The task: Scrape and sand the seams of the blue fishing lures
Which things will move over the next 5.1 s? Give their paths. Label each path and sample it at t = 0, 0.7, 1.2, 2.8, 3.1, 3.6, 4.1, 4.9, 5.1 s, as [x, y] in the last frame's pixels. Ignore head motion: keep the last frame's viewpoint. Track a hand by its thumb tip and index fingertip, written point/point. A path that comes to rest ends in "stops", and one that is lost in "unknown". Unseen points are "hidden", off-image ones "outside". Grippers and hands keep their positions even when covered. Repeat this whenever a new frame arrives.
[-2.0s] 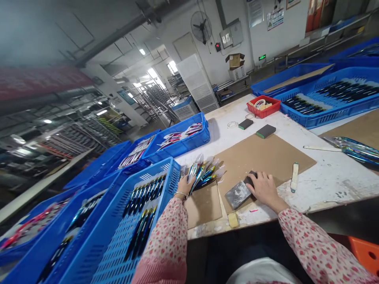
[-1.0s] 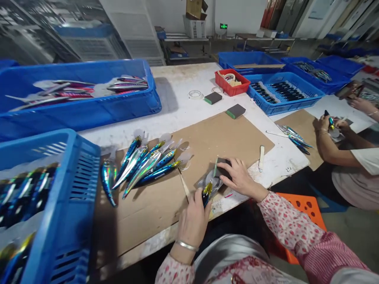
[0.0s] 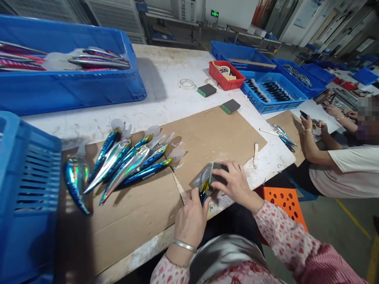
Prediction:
blue and gold fishing lure: [203, 193] [203, 196] [201, 194] hidden hidden hidden [189, 196] [186, 192] [188, 193]
dark sanding sponge with green edge: [219, 174] [218, 169] [218, 166] [226, 185] [227, 182] [224, 187] [237, 165] [206, 171] [219, 171]
right hand: [211, 182]/[212, 170] [211, 179]/[212, 167] [211, 182]/[212, 170] [228, 204]/[215, 184] [229, 202]/[214, 183] [230, 204]/[214, 189] [236, 178]/[228, 156] [206, 184]/[203, 168] [207, 181]/[205, 166]

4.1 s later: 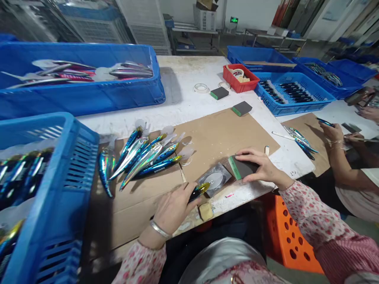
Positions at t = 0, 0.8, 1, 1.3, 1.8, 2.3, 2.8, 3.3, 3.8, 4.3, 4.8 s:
blue and gold fishing lure: [194, 194] [192, 190] [194, 191] [195, 191] [194, 189] [195, 191] [196, 191] [194, 191] [203, 194] stops
dark sanding sponge with green edge: [242, 167] [211, 171] [224, 172] [220, 173] [213, 170] [217, 172] [224, 174] [201, 169] [230, 162] [225, 163] [222, 177]
left hand: [198, 197]/[196, 190] [192, 193]/[192, 187] [192, 195]/[193, 187] [193, 195]/[193, 187] [192, 194]/[193, 187] [192, 193]/[193, 187] [192, 194]/[193, 188] [192, 193]/[192, 187] [206, 195]/[202, 186] [208, 196]/[203, 189] [208, 196]/[205, 189]
right hand: [240, 181]/[234, 158] [210, 183]/[209, 168] [211, 181]/[211, 166] [210, 182]/[211, 166] [207, 182]/[207, 166] [208, 183]/[208, 166] [212, 180]/[213, 165] [199, 182]/[200, 166] [227, 166]/[226, 154] [216, 177]/[216, 165] [215, 180]/[215, 168]

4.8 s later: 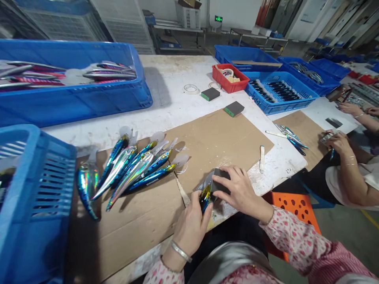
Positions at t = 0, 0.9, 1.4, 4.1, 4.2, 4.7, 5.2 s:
dark sanding sponge with green edge: [221, 181] [219, 183] [228, 161] [214, 170] [216, 168] [218, 160] [217, 160]
right hand: [213, 185]/[213, 172] [214, 188]/[212, 174] [221, 172]/[220, 159] [202, 183]/[205, 164] [205, 177]/[207, 163] [210, 171]/[210, 161] [211, 172]/[211, 162]

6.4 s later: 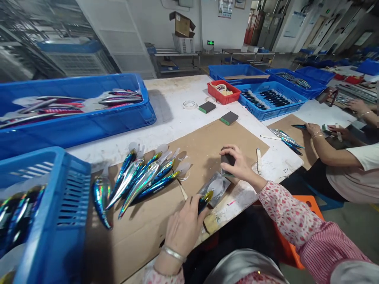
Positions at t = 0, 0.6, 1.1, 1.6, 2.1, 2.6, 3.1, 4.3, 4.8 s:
blue and gold fishing lure: [202, 204] [201, 205] [200, 205] [201, 204] [200, 201] [207, 200] [207, 202] [208, 198] [204, 200]
dark sanding sponge with green edge: [227, 163] [221, 171] [197, 176] [206, 166] [224, 159] [226, 165] [225, 167] [220, 177] [229, 165]
left hand: [204, 208]/[200, 201] [199, 208]/[197, 205] [196, 209]/[196, 205] [198, 208]/[196, 204] [205, 205]/[207, 188] [208, 206]/[207, 190] [209, 206]/[207, 191] [209, 199]/[207, 188] [209, 201]/[210, 187]
right hand: [223, 165]/[221, 156] [209, 181]/[205, 171] [201, 185]/[198, 175] [201, 176]/[199, 166] [216, 167]/[216, 158] [219, 172]/[218, 164] [219, 174]/[218, 166] [217, 174]/[217, 166] [222, 173]/[219, 165]

